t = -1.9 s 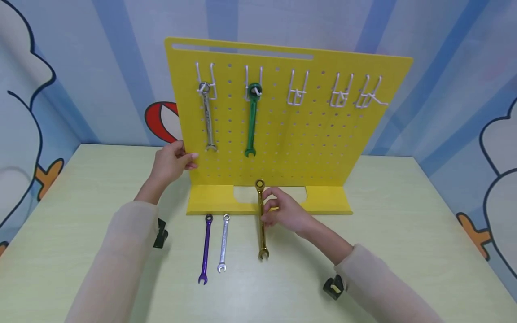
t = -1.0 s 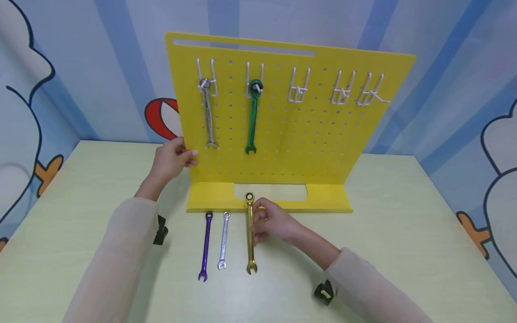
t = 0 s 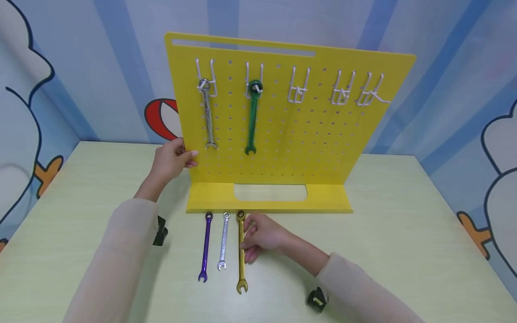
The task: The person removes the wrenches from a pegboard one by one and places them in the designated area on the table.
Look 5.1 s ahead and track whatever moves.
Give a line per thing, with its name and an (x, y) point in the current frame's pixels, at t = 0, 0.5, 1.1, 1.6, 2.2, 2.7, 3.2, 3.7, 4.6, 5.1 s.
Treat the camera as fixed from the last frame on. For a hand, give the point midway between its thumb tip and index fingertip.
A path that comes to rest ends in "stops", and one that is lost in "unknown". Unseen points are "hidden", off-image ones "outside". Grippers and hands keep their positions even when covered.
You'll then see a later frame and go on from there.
right hand: (242, 234) (242, 234) (247, 231) (248, 226) (251, 205) (252, 186) (258, 167) (262, 149) (260, 130) (258, 126)

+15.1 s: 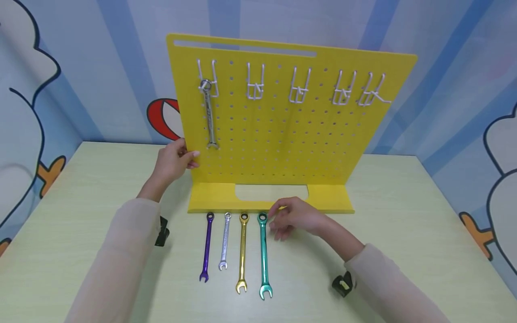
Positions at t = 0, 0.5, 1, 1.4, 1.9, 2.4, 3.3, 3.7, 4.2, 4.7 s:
right hand: (268, 217) (269, 201) (260, 190) (250, 181) (240, 166) (231, 148) (217, 128) (215, 126) (211, 124) (212, 122)

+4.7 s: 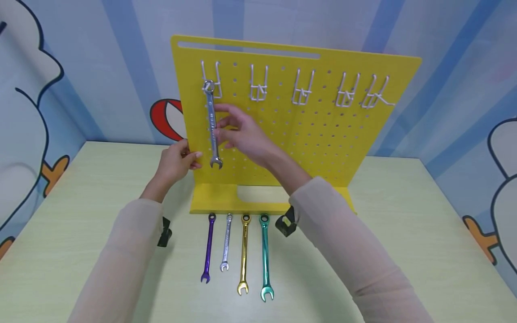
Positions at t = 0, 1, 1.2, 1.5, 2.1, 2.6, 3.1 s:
large silver wrench: (212, 125) (210, 132) (211, 132) (210, 133) (211, 132) (217, 138) hidden
right hand: (215, 123) (213, 130) (213, 131) (213, 131) (214, 131) (220, 137) unknown

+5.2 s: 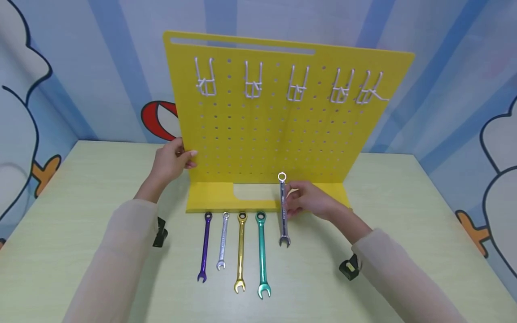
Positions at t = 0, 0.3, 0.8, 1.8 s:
large silver wrench: (284, 210) (284, 220) (284, 239) hidden
right hand: (281, 199) (282, 207) (281, 224) unknown

